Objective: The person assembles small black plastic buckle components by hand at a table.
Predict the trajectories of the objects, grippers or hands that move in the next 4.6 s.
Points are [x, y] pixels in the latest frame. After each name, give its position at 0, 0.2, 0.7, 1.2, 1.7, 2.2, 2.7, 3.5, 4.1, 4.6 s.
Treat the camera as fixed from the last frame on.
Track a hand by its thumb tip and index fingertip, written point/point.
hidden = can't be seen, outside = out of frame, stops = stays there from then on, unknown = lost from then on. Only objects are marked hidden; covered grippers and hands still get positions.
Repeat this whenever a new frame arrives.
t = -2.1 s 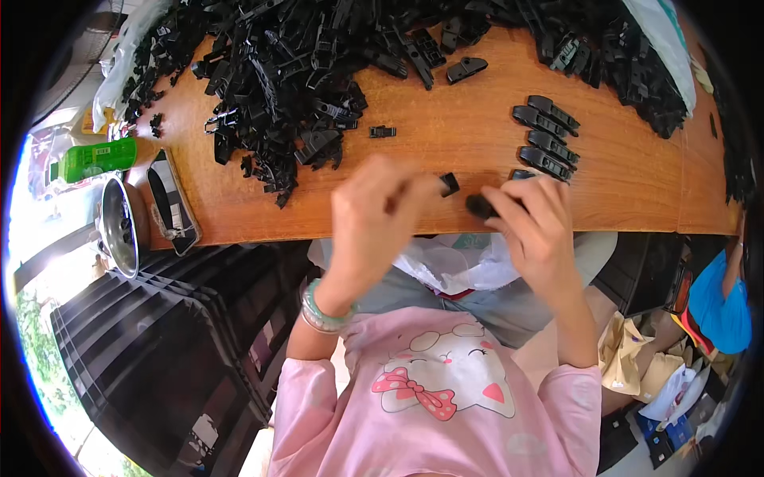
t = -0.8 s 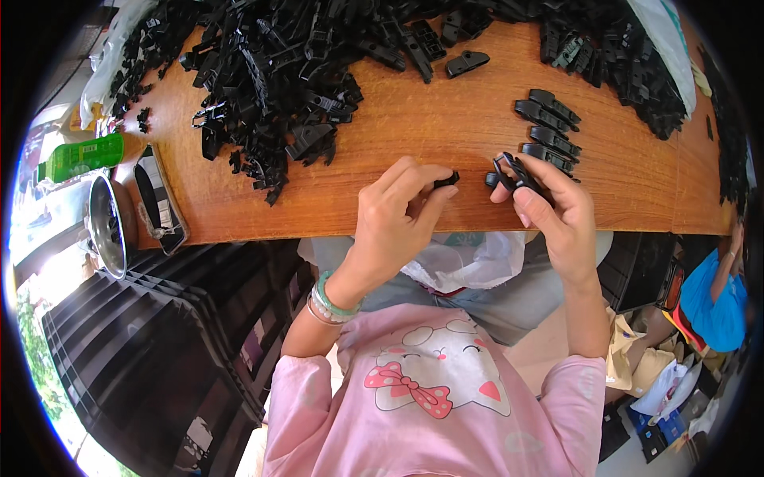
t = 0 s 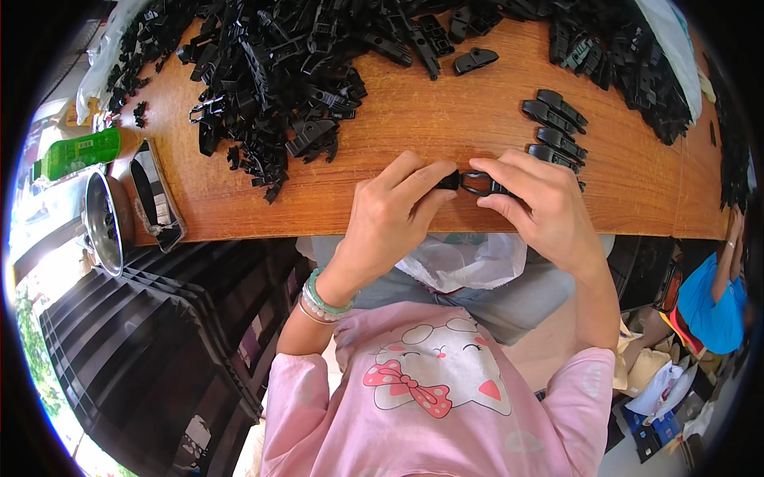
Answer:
black buckle lever: [485, 184] [479, 184] [487, 186] [473, 237] [504, 181] [498, 141] stops
small black buckle insert: hidden hidden hidden hidden hidden [347, 147] [395, 166] [445, 176] [447, 168] hidden
black buckle lever: hidden hidden hidden hidden hidden hidden [547, 38] [474, 184] [473, 172] [471, 232]
small black plastic cube: [446, 179] [446, 179] [446, 179] [446, 179] [446, 179] [446, 179] [446, 179] [442, 177] [439, 176] [438, 159]
left hand: [445, 193]/[446, 167] [449, 195]/[453, 170] [439, 191]/[449, 166] [470, 246]/[468, 254] [392, 173]/[376, 166] [361, 163]/[346, 162] [398, 176]/[392, 159] [446, 191]/[446, 166] [445, 186]/[445, 158] [461, 240]/[462, 241]
right hand: [486, 204]/[483, 166] [490, 203]/[482, 171] [492, 207]/[490, 170] [477, 253]/[473, 216] [502, 204]/[505, 169] [510, 17]/[500, 6] [534, 36]/[533, 7] [488, 205]/[486, 173] [482, 191]/[485, 171] [480, 244]/[478, 215]

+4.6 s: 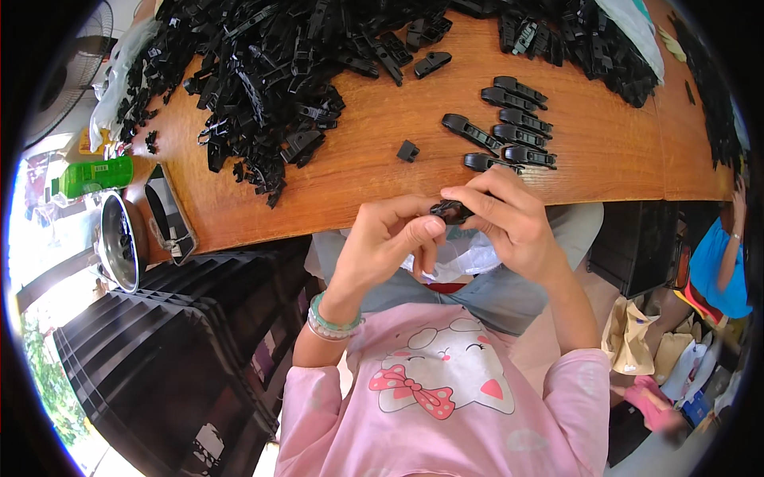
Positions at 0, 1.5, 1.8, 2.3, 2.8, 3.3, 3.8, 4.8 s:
black buckle lever: [470, 132] [470, 132] [470, 132] [470, 132] [465, 130] [461, 173] [464, 179] [476, 203]
black buckle lever: [450, 212] [483, 195] [481, 206] [462, 220] hidden hidden hidden hidden
black buckle base: hidden [542, 146] [518, 207] [504, 227] hidden hidden hidden hidden
black buckle base: hidden hidden hidden hidden hidden [550, 60] [580, 112] [520, 212]
black buckle base: hidden hidden hidden hidden hidden [533, 61] [558, 93] [580, 94]
left hand: [439, 217]/[444, 223] [452, 193]/[453, 217] [455, 188]/[466, 219] [496, 227]/[484, 230] [445, 133]/[455, 110] [449, 187]/[447, 153] [440, 174]/[451, 157] [512, 212]/[505, 208]
right hand: [463, 225]/[452, 194] [541, 150]/[552, 105] [493, 225]/[506, 189] [481, 235]/[492, 212] [543, 87]/[541, 79] [543, 65]/[542, 53] [582, 119]/[585, 102] [506, 223]/[513, 189]

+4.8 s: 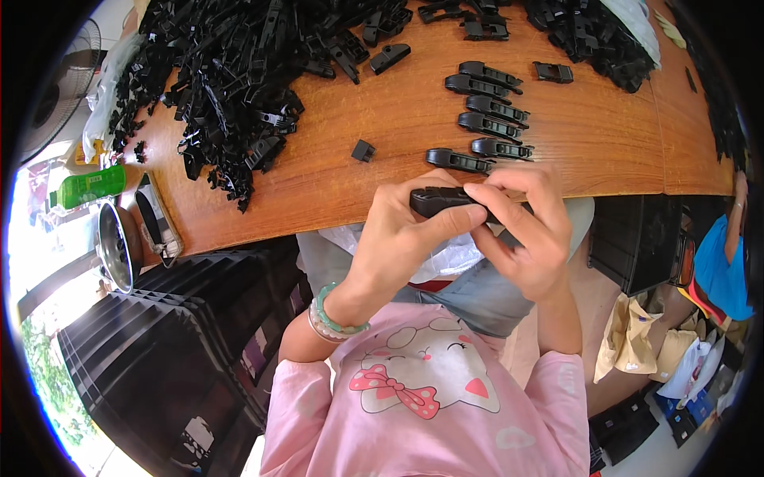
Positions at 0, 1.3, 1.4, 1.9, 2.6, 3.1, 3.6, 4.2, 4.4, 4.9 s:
black buckle lever: [489, 125] [489, 125] [489, 125] [489, 125] [489, 125] [489, 125] [489, 125] [489, 125] [496, 127] [484, 150]
black buckle lever: [500, 148] [500, 148] [500, 148] [500, 148] [501, 149] [440, 154] [449, 166] [470, 209] [442, 234] hidden
black buckle lever: [458, 160] [444, 164] [441, 166] [437, 191] hidden hidden hidden hidden hidden hidden
black buckle base: [553, 73] [490, 166] [486, 168] [468, 195] hidden hidden hidden hidden hidden hidden
black buckle base: hidden hidden hidden hidden hidden [513, 46] [486, 166] [504, 218] hidden hidden
left hand: [477, 210]/[472, 205] [434, 160]/[428, 141] [432, 160]/[426, 140] [473, 202]/[453, 153] [475, 159]/[483, 137] [436, 166]/[432, 144] [454, 167]/[440, 134] [471, 164]/[458, 160] [485, 133]/[475, 114] [472, 164]/[457, 152]
right hand: [475, 220]/[475, 184] [484, 186]/[478, 118] [480, 189]/[473, 116] [452, 210]/[459, 138] [500, 183]/[499, 169] [508, 63]/[508, 40] [488, 187]/[481, 148] [483, 230]/[484, 196] [458, 254]/[452, 232] [505, 28]/[500, 19]

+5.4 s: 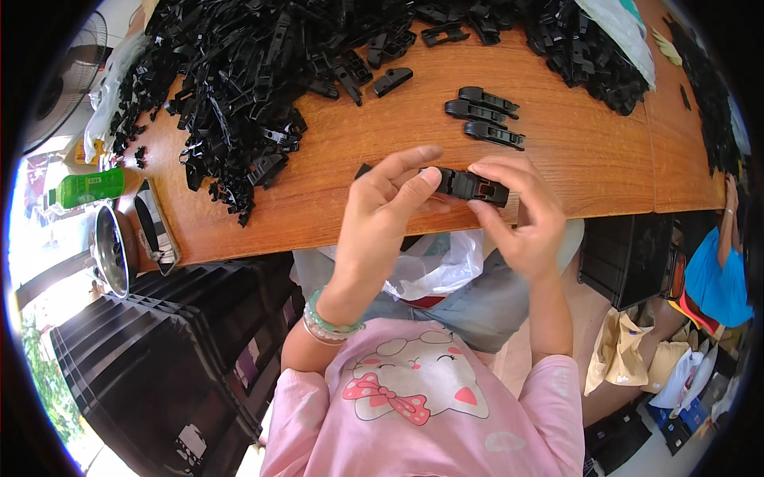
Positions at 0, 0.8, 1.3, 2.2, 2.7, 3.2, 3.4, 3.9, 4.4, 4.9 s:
black buckle lever: [475, 112] [475, 112] [475, 112] [475, 112] [475, 112] [483, 150] [478, 174] [452, 184] [455, 173] [446, 194]
black buckle lever: [494, 134] [494, 134] [479, 146] [420, 182] [465, 235] hidden hidden hidden hidden hidden
black buckle lever: [446, 181] [451, 235] hidden hidden hidden hidden hidden hidden hidden hidden
black buckle base: [483, 190] [482, 243] hidden hidden hidden hidden hidden hidden hidden hidden
black buckle base: [444, 35] [444, 35] [444, 35] [471, 195] [506, 251] hidden hidden hidden hidden hidden
black buckle base: hidden hidden hidden hidden hidden hidden hidden [550, 99] [497, 176] [490, 200]
left hand: [434, 170]/[434, 150] [473, 166]/[466, 158] [463, 167]/[458, 151] [434, 177]/[441, 167] [483, 159]/[463, 145] [457, 160]/[458, 144] [462, 189]/[460, 173] [451, 194]/[446, 173] [439, 161]/[444, 156] [479, 197]/[477, 198]
right hand: [476, 204]/[479, 169] [468, 247]/[477, 208] [497, 77]/[496, 69] [448, 207]/[455, 175] [477, 247]/[484, 221] [505, 72]/[503, 63] [486, 39]/[499, 40] [551, 103]/[559, 79] [498, 193]/[504, 161] [483, 214]/[482, 182]

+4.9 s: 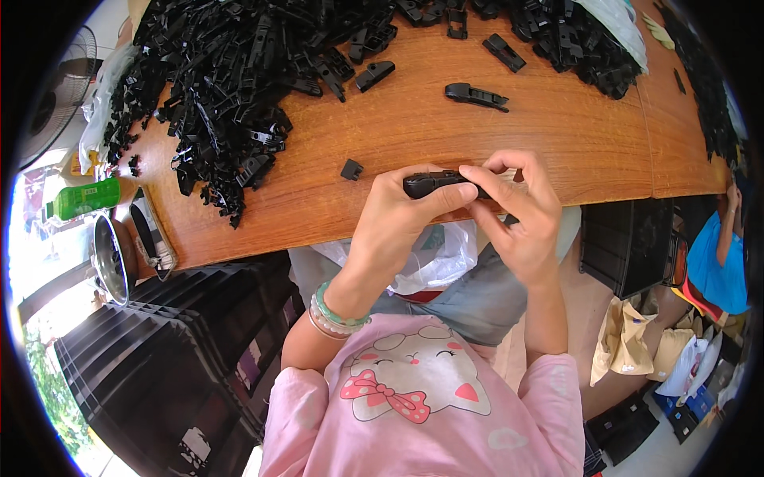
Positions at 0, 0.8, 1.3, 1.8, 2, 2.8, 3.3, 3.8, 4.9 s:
black buckle lever: [476, 95] [482, 107] [435, 137] [428, 162] [423, 180] [407, 250] [387, 264] hidden hidden
black buckle base: [504, 52] [504, 52] [479, 141] [474, 165] [472, 186] [433, 252] [405, 270] hidden hidden
black buckle cover: [375, 75] [375, 75] [375, 75] [375, 75] [375, 75] [375, 75] [375, 75] [375, 75] [419, 74]
left hand: [468, 186]/[467, 188] [468, 125]/[461, 103] [434, 134]/[434, 126] [462, 166]/[454, 164] [473, 181]/[465, 189] [325, 209]/[326, 211] [390, 243]/[395, 250] [283, 174]/[266, 170] [273, 176]/[250, 159]
right hand: [475, 203]/[470, 170] [514, 84]/[519, 74] [494, 156]/[490, 123] [491, 181]/[478, 146] [478, 197]/[467, 166] [448, 264]/[437, 238] [408, 275]/[403, 242] [424, 201]/[425, 180] [417, 79]/[411, 52]

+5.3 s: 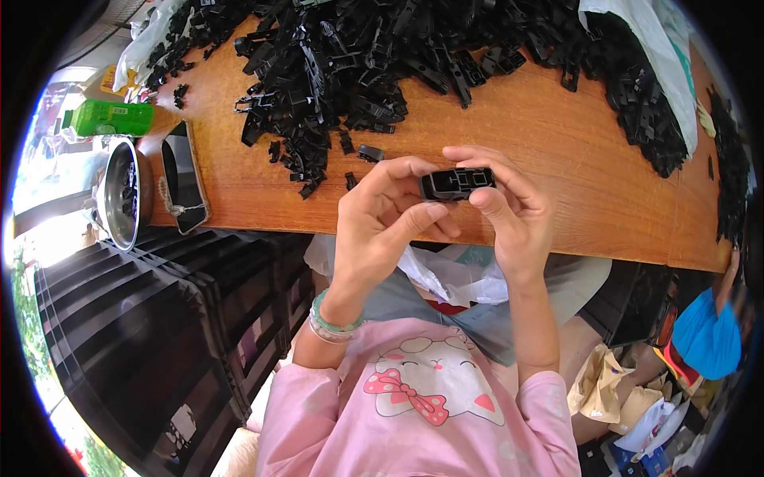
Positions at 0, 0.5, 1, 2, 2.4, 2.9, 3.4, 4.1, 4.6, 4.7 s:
black buckle cover: [461, 182] [434, 207] hidden hidden hidden hidden hidden hidden hidden hidden
black buckle piece: [432, 186] [417, 216] hidden hidden hidden hidden hidden hidden hidden hidden
black buckle piece: hidden hidden hidden [447, 179] [406, 191] hidden hidden hidden hidden hidden
black buckle cover: hidden hidden hidden hidden hidden hidden hidden [416, 106] [494, 112] [484, 113]
black buckle piece: hidden hidden hidden hidden hidden hidden hidden [396, 125] [425, 106] [423, 106]
left hand: [435, 205]/[430, 170] [431, 217]/[422, 180] [266, 136]/[244, 127] [450, 202]/[443, 169] [389, 205]/[380, 168] [135, 145]/[128, 144] [272, 87]/[261, 87] [411, 129]/[385, 111] [414, 144]/[441, 116] [414, 143]/[438, 114]
right hand: [467, 190]/[462, 163] [443, 220]/[448, 153] [523, 91]/[513, 76] [469, 199]/[462, 174] [423, 197]/[425, 131] [472, 187]/[460, 166] [504, 66]/[490, 53] [427, 128]/[440, 111] [493, 126]/[504, 119] [486, 127]/[497, 120]

